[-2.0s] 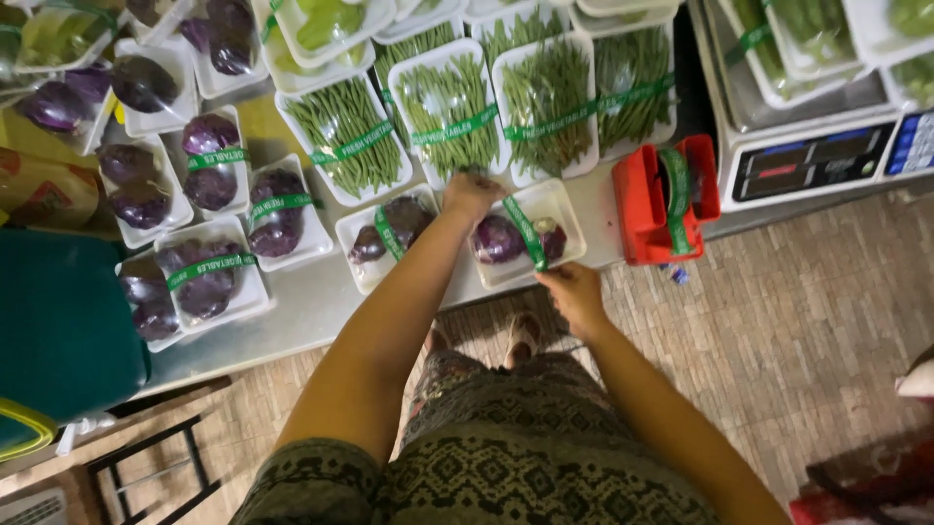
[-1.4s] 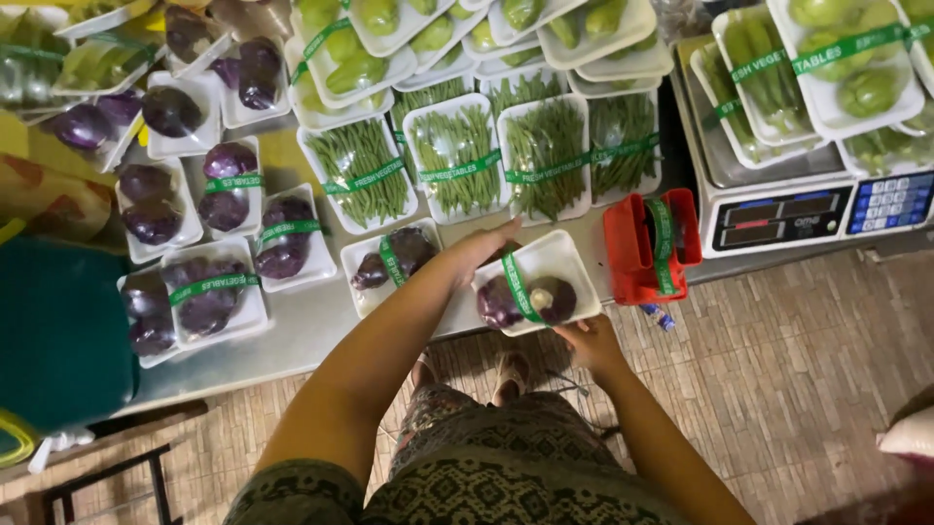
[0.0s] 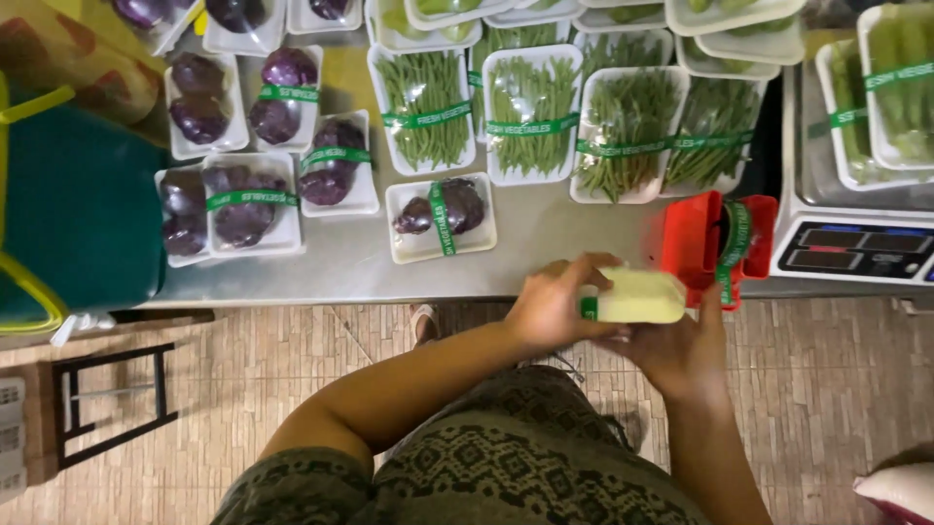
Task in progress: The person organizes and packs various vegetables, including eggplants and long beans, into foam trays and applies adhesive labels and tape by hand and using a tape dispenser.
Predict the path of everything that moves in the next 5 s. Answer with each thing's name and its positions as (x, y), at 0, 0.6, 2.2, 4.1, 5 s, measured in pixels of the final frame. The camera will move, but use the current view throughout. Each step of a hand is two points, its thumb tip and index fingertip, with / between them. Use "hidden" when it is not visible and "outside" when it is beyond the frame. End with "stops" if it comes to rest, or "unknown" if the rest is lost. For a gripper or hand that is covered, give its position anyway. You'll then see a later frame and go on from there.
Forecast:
foam tray of eggplants with pale stem and green label: (630, 298) (555, 237) (466, 210) stops
foam tray of dark eggplants with green label: (441, 217) (441, 217) (221, 125) stops
left hand: (621, 332)/(617, 262) (556, 276)/(563, 239) (180, 104)/(180, 130) (496, 242)/(481, 217) (581, 298)/(579, 277)
right hand: (732, 279)/(647, 277) (607, 235)/(583, 192) (498, 167)/(503, 172) outside (640, 282)/(636, 281)

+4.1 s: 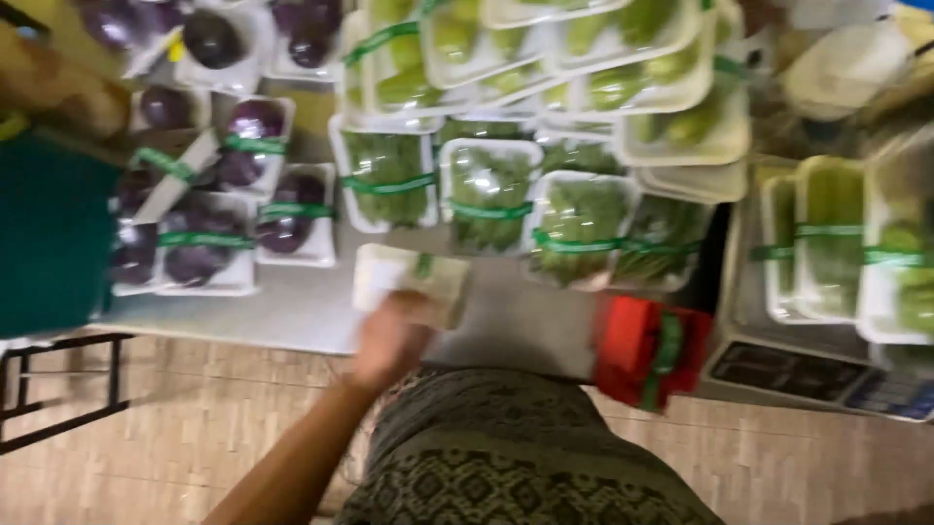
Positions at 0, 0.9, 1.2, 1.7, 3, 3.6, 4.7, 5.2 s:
left hand: (429, 331)/(413, 310) (509, 390)/(513, 365) (507, 385)/(514, 363) (500, 378)/(505, 357) (476, 382)/(475, 390) (361, 257)/(367, 257) (338, 249)/(338, 247) (340, 234)/(327, 230)
right hand: (831, 286)/(859, 244) (569, 380)/(566, 378) (515, 352)/(521, 356) (507, 459)/(501, 467) (487, 512)/(483, 517) (425, 362)/(466, 313) (421, 333)/(433, 321) (410, 341)/(430, 332)

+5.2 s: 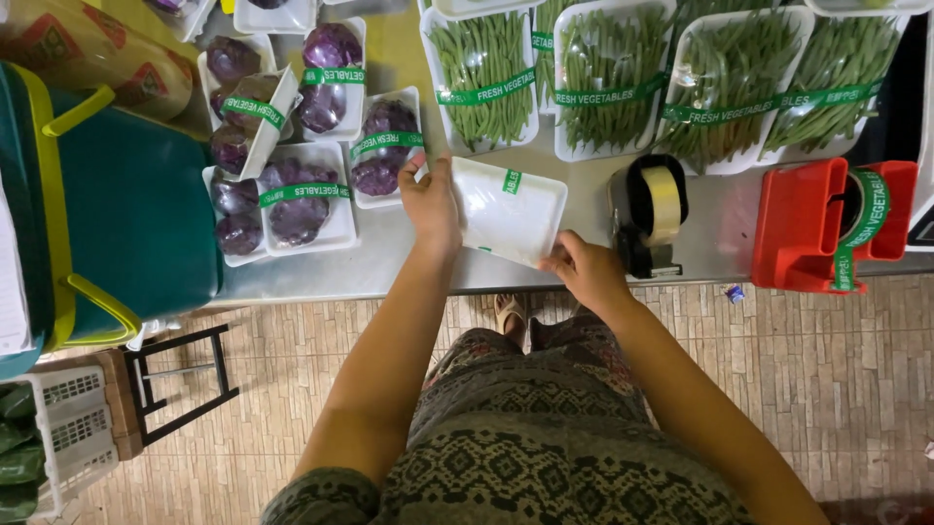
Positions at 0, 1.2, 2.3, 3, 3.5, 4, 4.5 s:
left hand: (444, 157)/(426, 159) (650, 280)/(648, 256) (668, 282)/(658, 287) (449, 255)/(458, 253) (449, 250)/(452, 245) (447, 245)/(445, 240) (444, 242)/(458, 241)
right hand: (537, 262)/(553, 251) (657, 249)/(658, 253) (664, 410)/(656, 412) (585, 215)/(574, 183) (558, 191)/(554, 171) (563, 190)/(554, 175) (572, 180)/(559, 175)

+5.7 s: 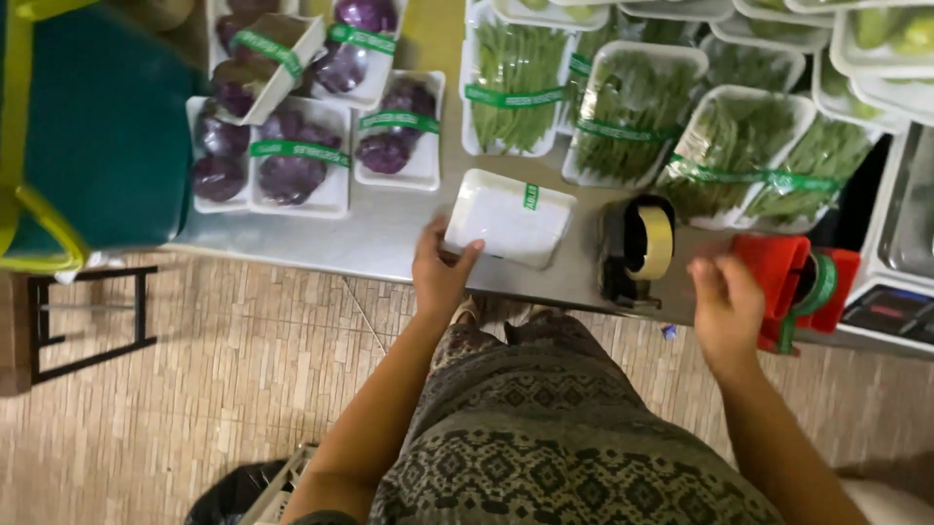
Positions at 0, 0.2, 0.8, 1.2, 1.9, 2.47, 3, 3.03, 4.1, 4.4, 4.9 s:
foam tray of eggplants with pale stem and green label: (509, 217) (510, 222) (510, 222) (510, 222) (510, 222) (511, 219) (513, 214) (514, 214) (461, 250) (424, 279) (445, 294)
left hand: (483, 242)/(438, 219) (548, 303)/(532, 265) (631, 310)/(629, 292) (654, 319)/(646, 323) (550, 276)/(544, 275) (476, 235)/(465, 239) (474, 235)/(437, 224) (474, 234)/(439, 219) (396, 222)/(450, 244) (362, 251)/(431, 296) (407, 313)/(426, 319)
right hand: (690, 267)/(689, 271) (662, 296)/(663, 297) (665, 388)/(660, 391) (654, 380)/(648, 383) (577, 322)/(584, 319) (520, 254)/(544, 235) (527, 246)/(581, 211) (528, 244)/(576, 213) (482, 279)/(520, 239) (459, 314)/(454, 308) (455, 362)/(440, 339)

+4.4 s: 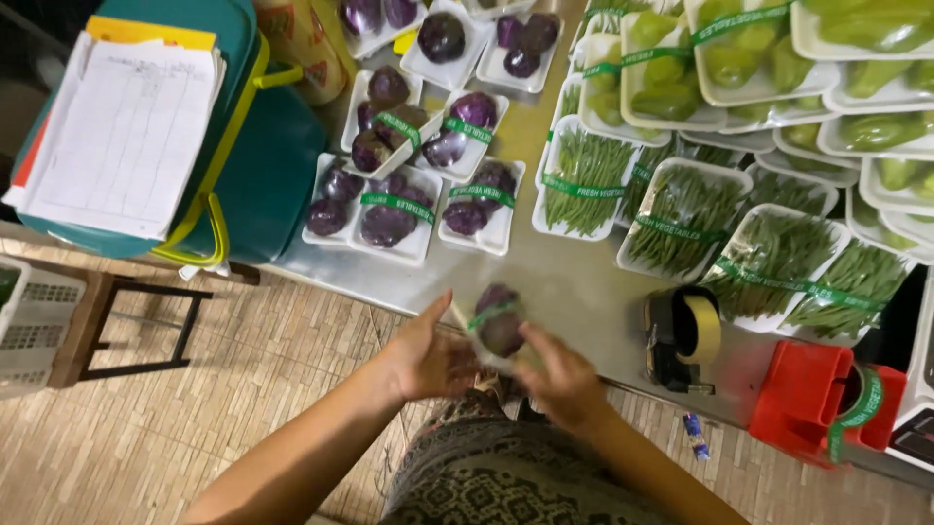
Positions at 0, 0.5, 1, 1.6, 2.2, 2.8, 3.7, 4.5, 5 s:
foam tray of eggplants with pale stem and green label: (496, 327) (504, 345) (542, 324) (561, 247) (558, 282) (486, 200) (455, 169) stops
foam tray of dark eggplants with green label: (393, 137) (393, 137) (393, 137) (393, 137) (396, 140) (372, 107) (550, 289) (576, 298) (579, 305)
left hand: (449, 292)/(496, 345) (467, 359)/(483, 368) (504, 330)/(509, 324) (450, 283)/(455, 274) (426, 197)/(389, 141) (362, 120)/(352, 77) (540, 306)/(530, 283) (578, 317)/(512, 292) (697, 405)/(695, 380)
right hand: (517, 366)/(518, 358) (510, 410)/(502, 383) (568, 312)/(566, 297) (555, 245)/(580, 217) (569, 269)/(577, 250) (489, 186)/(507, 167) (695, 279)/(674, 284) (707, 372)/(705, 375) (715, 372)/(717, 378)

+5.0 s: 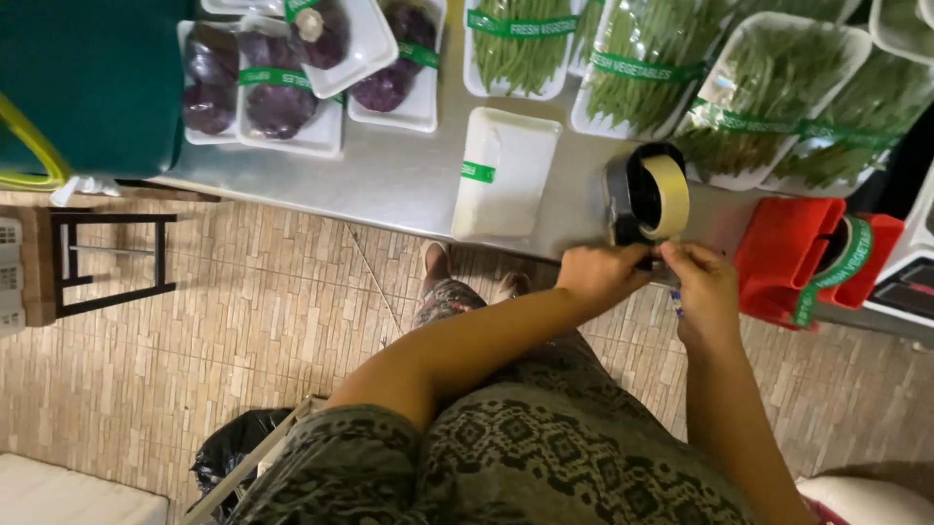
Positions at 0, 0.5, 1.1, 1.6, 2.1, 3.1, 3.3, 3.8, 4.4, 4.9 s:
left hand: (646, 276)/(647, 250) (642, 270)/(636, 256) (657, 267)/(654, 278) (612, 188)/(620, 185) (550, 141)/(552, 140) (649, 264)/(640, 232) (645, 261)/(643, 235) (666, 273)/(660, 274) (676, 268)/(667, 274) (657, 300)/(649, 300)
right hand: (660, 239)/(663, 246) (676, 362)/(662, 368) (644, 360)/(638, 360) (578, 292)/(580, 275) (522, 231)/(548, 230) (660, 220)/(658, 238) (682, 277)/(686, 283) (680, 363)/(671, 370) (651, 367)/(650, 358) (632, 381)/(630, 373)

